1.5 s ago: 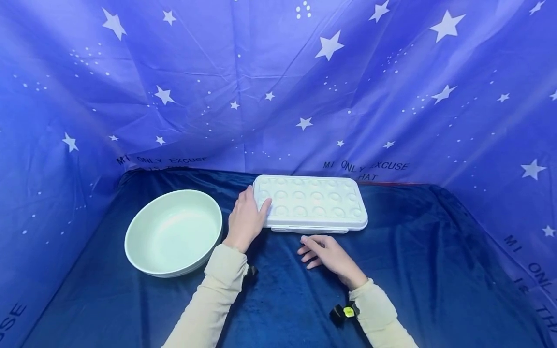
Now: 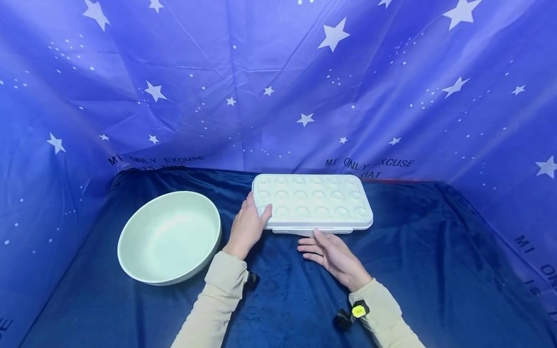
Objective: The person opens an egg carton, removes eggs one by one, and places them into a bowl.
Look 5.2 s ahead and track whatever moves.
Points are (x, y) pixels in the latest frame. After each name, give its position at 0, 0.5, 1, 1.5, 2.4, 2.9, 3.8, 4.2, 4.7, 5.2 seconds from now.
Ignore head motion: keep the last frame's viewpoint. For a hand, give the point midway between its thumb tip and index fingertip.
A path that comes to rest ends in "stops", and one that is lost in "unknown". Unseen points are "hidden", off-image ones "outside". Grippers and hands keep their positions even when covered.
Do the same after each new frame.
white plastic egg carton lid: (312, 200) (313, 200) (314, 200) (311, 199) (313, 197) (313, 196) (316, 177) (316, 165) (315, 155) (312, 150)
left hand: (267, 199) (267, 196) (268, 195) (267, 197) (258, 189) (256, 194) (261, 199) stops
right hand: (316, 233) (316, 235) (317, 236) (317, 238) (321, 233) (324, 228) (326, 188) (326, 170) (326, 147) (322, 129)

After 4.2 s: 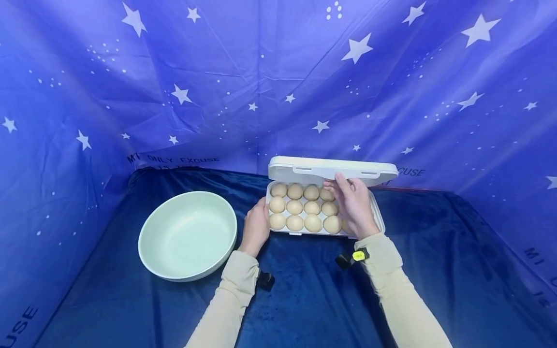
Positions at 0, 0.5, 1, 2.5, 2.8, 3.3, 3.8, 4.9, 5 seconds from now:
white plastic egg carton lid: (332, 170) (330, 161) (327, 156) stops
left hand: (275, 202) (275, 203) (275, 202) (274, 202) (275, 200) (263, 190) (196, 199) (154, 225) (154, 226)
right hand: (342, 176) (342, 153) (338, 136) (310, 195) (303, 199) (289, 208) (283, 215) stops

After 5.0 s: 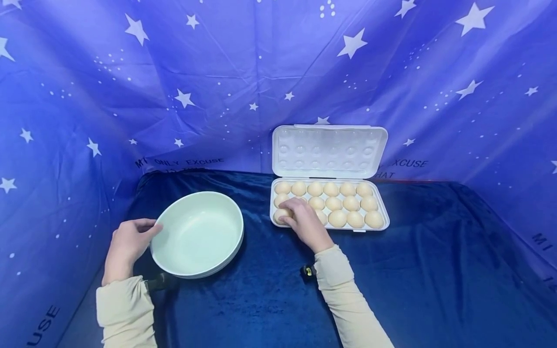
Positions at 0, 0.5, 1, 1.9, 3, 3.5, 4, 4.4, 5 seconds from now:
beige egg: (281, 217) (282, 214) (279, 209) (240, 217) (221, 228) (222, 228) (214, 239) stops
right hand: (286, 214) (288, 211) (284, 207) (242, 215) (224, 227) (225, 229) (228, 220) (251, 204) (281, 197)

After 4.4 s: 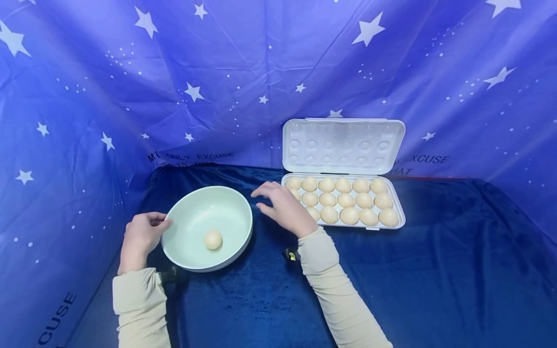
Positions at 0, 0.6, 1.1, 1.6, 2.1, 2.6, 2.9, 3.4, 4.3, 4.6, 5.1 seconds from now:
beige egg: (294, 195) (294, 195) (294, 195) (289, 196) (291, 194) (284, 189) (276, 189) (260, 196) (240, 216) (237, 221) (234, 220)
right hand: (261, 200) (291, 194) (297, 195) (295, 196) (295, 195) (288, 191) (279, 191) (262, 200) (240, 219) (241, 222) (239, 225)

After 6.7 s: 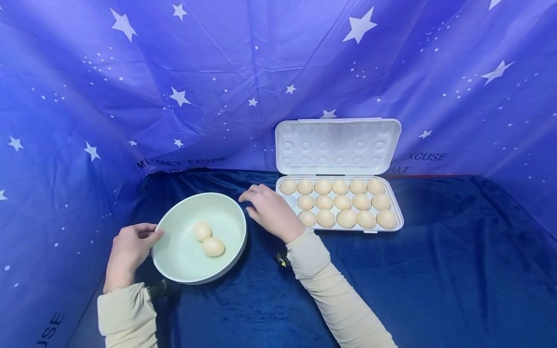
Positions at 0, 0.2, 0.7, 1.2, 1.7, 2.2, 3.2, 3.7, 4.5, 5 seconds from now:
beige egg: (288, 187) (288, 187) (288, 187) (288, 187) (283, 188) (283, 187) (280, 184) (267, 186) (234, 211) (228, 225)
right hand: (250, 204) (260, 197) (283, 188) (293, 186) (291, 186) (290, 187) (283, 184) (268, 186) (234, 213) (229, 229)

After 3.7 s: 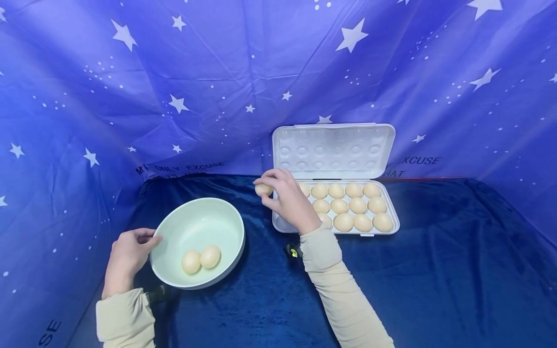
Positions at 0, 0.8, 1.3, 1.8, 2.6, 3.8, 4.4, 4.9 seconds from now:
beige egg: (264, 189) (231, 215) (226, 229) (222, 239) (225, 247) (221, 239) stops
right hand: (265, 190) (232, 217) (227, 232) (225, 243) (226, 245) (266, 218) (291, 205) (305, 204)

